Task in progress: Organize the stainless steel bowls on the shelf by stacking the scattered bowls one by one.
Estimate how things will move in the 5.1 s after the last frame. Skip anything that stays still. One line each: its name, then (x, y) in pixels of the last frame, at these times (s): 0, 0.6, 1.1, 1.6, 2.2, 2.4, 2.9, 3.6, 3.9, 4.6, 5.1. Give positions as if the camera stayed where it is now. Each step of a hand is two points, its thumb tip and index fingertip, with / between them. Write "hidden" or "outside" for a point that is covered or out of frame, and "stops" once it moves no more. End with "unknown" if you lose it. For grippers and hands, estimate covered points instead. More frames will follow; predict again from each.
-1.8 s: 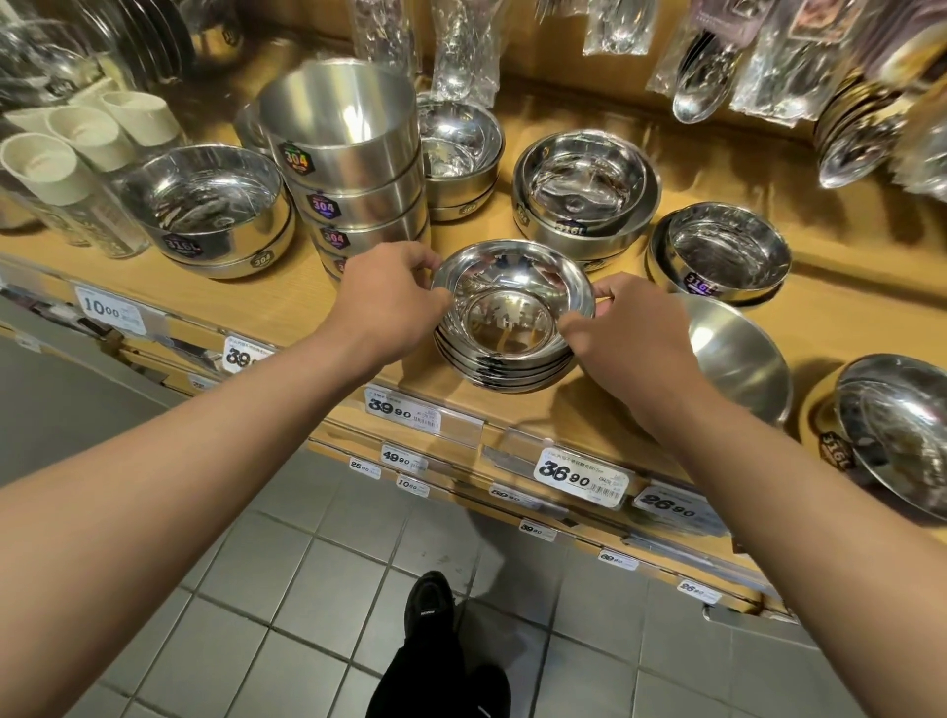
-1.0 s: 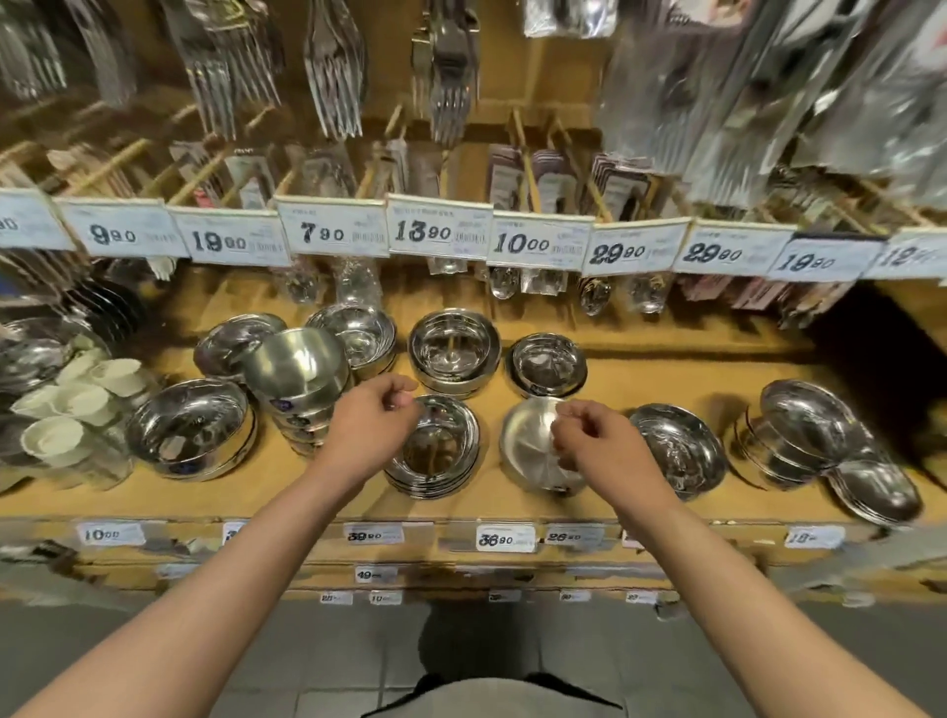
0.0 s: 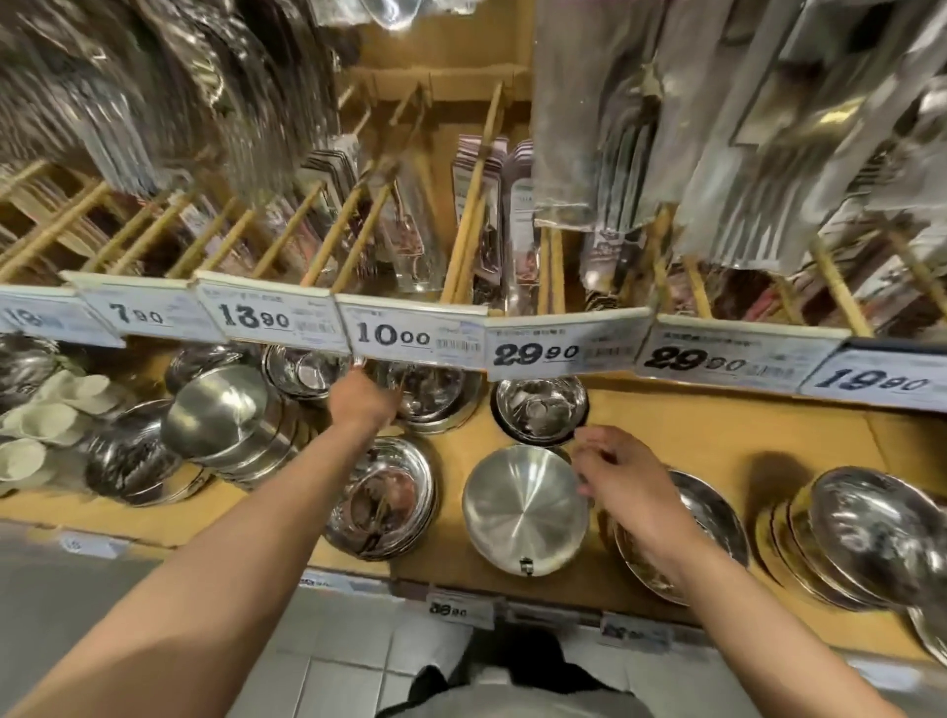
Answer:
small straight-sided steel bowl: (431, 391) (424, 402) (426, 441) (450, 439) (452, 513) (426, 535) (397, 552) (487, 604) (588, 636) (742, 678) (893, 631)
small straight-sided steel bowl: (540, 406) (539, 402) (545, 401) (558, 397) (467, 437) (447, 452) (412, 474) (507, 530) (608, 564) (754, 589) (944, 550)
left hand: (395, 387)/(384, 399) (394, 422)/(377, 391) (399, 488)/(391, 458) (409, 475)/(424, 463) (396, 494)/(420, 479) (368, 508)/(390, 499) (330, 460)/(364, 479) (454, 494)/(463, 508) (558, 541)/(547, 529) (700, 563)/(680, 573) (872, 478)/(840, 496)
right hand: (574, 452)/(569, 426) (580, 402)/(584, 398) (581, 404)/(588, 411) (605, 411)/(608, 415) (518, 449)/(518, 454) (489, 478)/(498, 470) (477, 479)/(482, 485) (570, 538)/(540, 532) (699, 561)/(665, 612) (868, 593)/(800, 571) outside

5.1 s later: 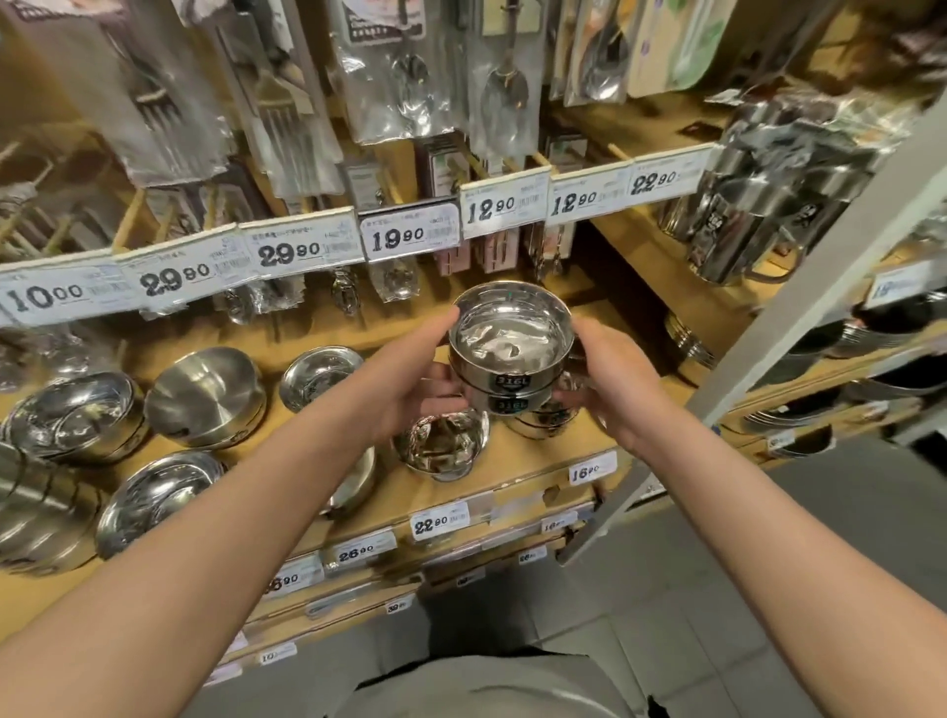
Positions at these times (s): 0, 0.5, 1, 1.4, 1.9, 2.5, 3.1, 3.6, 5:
small straight-sided steel bowl: (511, 397) (562, 377) (558, 387) (558, 389) (555, 373) stops
small straight-sided steel bowl: (512, 336) (560, 326) (555, 339) stops
left hand: (460, 308)/(466, 333) (517, 309)/(524, 331) (523, 322)/(532, 333) (517, 326)/(527, 337) (437, 386)/(448, 396) (286, 542)/(290, 530) outside outside outside
right hand: (561, 314)/(541, 328) (605, 302)/(582, 315) (596, 320)/(573, 340) (592, 319)/(569, 340) (631, 347)/(616, 366) (465, 446)/(457, 423) (207, 519)/(196, 517) (79, 563)/(67, 549) outside

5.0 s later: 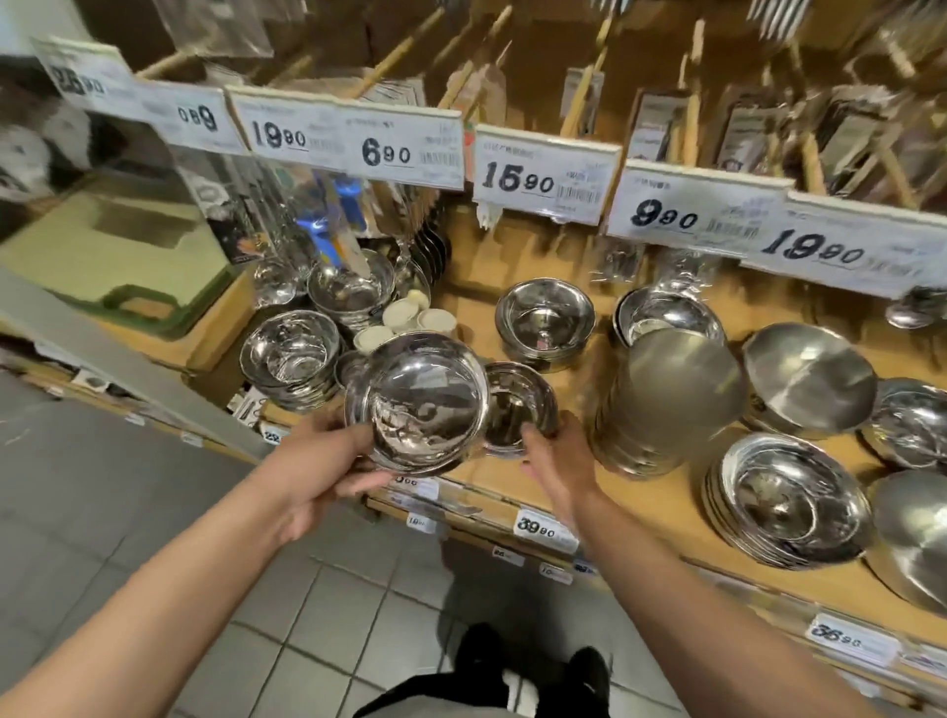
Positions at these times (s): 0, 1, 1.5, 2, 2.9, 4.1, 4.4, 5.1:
wide polished steel bowl: (417, 401) (492, 425) (530, 459) (500, 411) (515, 423) stops
shallow rimmed steel bowl: (513, 407) (617, 539) (755, 584) (792, 580) outside (810, 482) (794, 486) (809, 494)
left hand: (378, 441)/(379, 427) (458, 448)/(466, 448) (481, 490)/(492, 483) (472, 445)/(481, 446) outside (754, 489)/(756, 463) (737, 493)/(760, 480) (747, 496)/(750, 482)
right hand: (523, 424)/(538, 414) (655, 584)/(670, 541) (777, 662)/(818, 634) (822, 655)/(861, 629) outside (867, 515)/(859, 499) (855, 517)/(826, 480) (871, 519)/(861, 516)

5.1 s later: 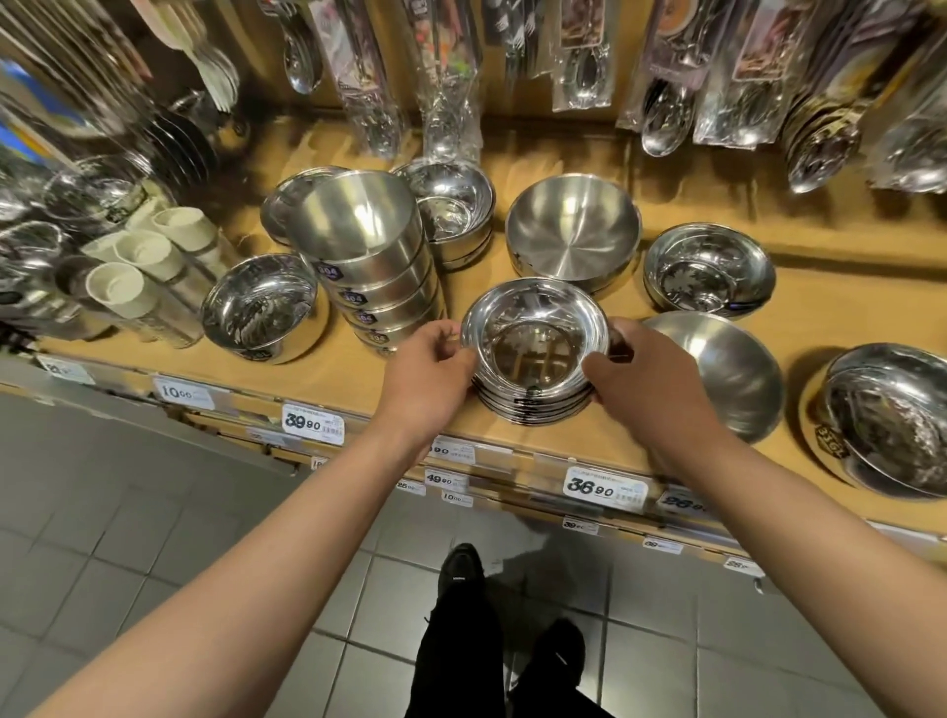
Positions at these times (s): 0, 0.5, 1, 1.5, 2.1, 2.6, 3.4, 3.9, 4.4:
wide polished steel bowl: (885, 419) (885, 419) (885, 419) (902, 431) (565, 404) (289, 376) (241, 274) (244, 284) (239, 284)
left hand: (472, 350)/(481, 337) (481, 345)/(487, 337) (634, 421)/(648, 402) (585, 444)/(606, 422) (427, 334)/(474, 363) (191, 373)/(215, 381) (185, 271)/(205, 268) (188, 297)/(201, 274) (192, 297)/(189, 268)
right hand: (588, 354)/(583, 354) (596, 357)/(580, 344) outside (935, 490)/(930, 480) (656, 447)/(634, 412) (338, 396)/(363, 347) (268, 293)/(279, 252) (276, 310)/(291, 279) (269, 307)/(296, 276)

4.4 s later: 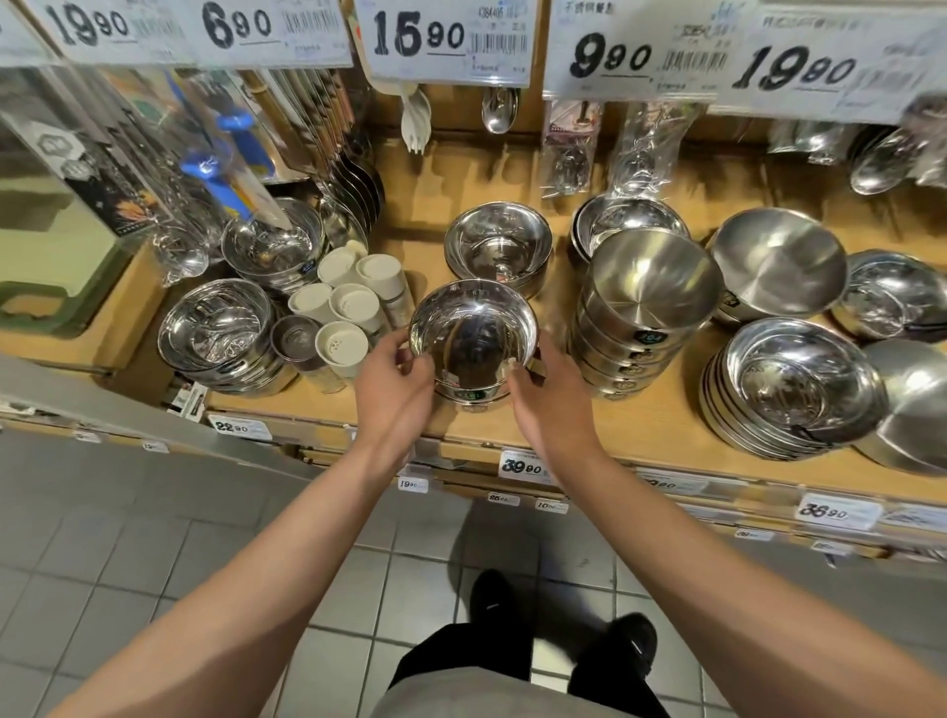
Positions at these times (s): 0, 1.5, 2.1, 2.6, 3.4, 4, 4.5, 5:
brushed steel bowl: (777, 264) (777, 264) (777, 264) (776, 265) outside outside stops
left hand: (424, 353)/(421, 324) (555, 359)/(569, 359) (820, 400)/(844, 395) (793, 350)/(805, 340) outside (944, 440)/(927, 411) (929, 426)/(927, 417) (911, 418)/(908, 414)
right hand: (512, 361)/(521, 324) (745, 394)/(731, 376) outside (831, 275)/(832, 284) outside outside outside outside

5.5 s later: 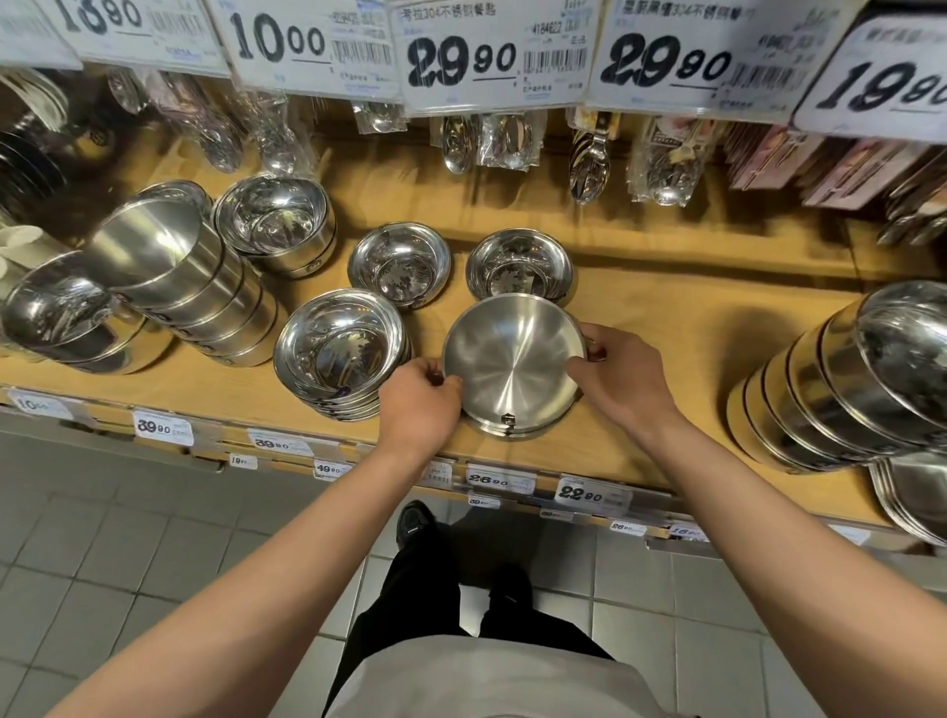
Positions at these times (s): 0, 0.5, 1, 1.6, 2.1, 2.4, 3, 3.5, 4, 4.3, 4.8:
brushed steel bowl: (512, 361) (511, 358) (512, 357) (522, 383) stops
shallow rimmed steel bowl: (519, 268) (519, 268) (519, 268) (519, 267) (563, 266) (606, 266) (593, 263) (556, 296) (504, 313) (442, 333) (406, 362)
shallow rimmed steel bowl: (400, 265) (400, 265) (400, 265) (400, 265) (400, 265) (403, 266) (400, 258) (371, 238) (332, 319) (337, 325) (342, 334)
left hand: (450, 377)/(459, 382) (449, 371)/(458, 373) (451, 366)/(458, 370) (367, 279)/(379, 277) (356, 239)/(366, 239) (362, 258)/(350, 268) (357, 247)/(351, 254) (312, 220)/(322, 229) (247, 275)/(268, 294) (258, 281)/(276, 278) (277, 299)/(285, 295)
right hand: (570, 361)/(552, 341) (575, 367)/(551, 324) (573, 365)/(561, 326) (555, 273)/(570, 284) (592, 281)/(597, 275) (633, 295)/(654, 281) (627, 296)/(648, 274) (602, 325)/(615, 304) (537, 362)/(550, 342) (477, 387)/(493, 369) (435, 417)/(458, 400)

